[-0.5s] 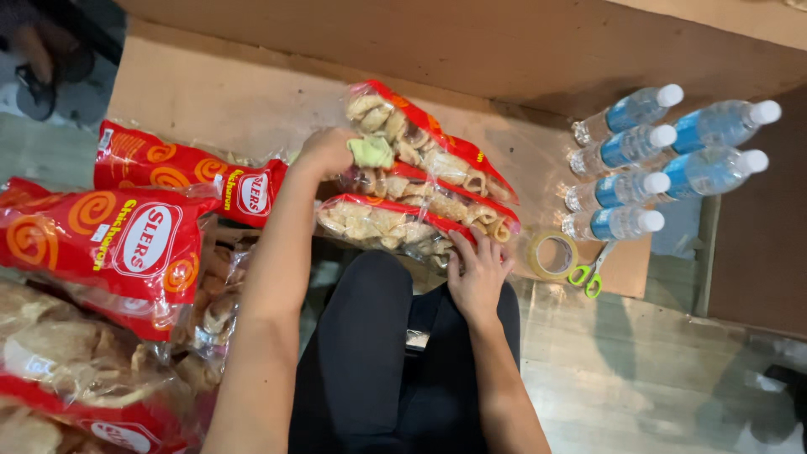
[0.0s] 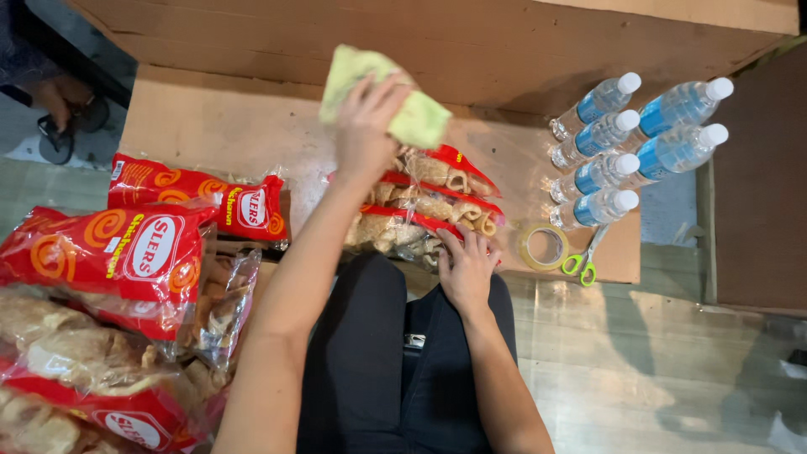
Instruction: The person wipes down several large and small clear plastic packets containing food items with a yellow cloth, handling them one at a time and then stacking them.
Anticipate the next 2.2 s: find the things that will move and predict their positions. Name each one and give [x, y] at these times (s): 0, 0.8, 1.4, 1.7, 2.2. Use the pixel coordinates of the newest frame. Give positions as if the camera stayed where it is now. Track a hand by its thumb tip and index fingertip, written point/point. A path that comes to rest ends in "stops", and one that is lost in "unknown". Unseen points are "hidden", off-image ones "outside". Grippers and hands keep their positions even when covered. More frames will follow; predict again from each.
yellow cloth: [385, 98] [355, 104] [343, 114] [333, 131] [349, 171]
left hand: [381, 137]/[415, 97] [359, 121]/[345, 116] [335, 141]/[338, 116] [346, 161]/[352, 135] [357, 211]/[369, 186]

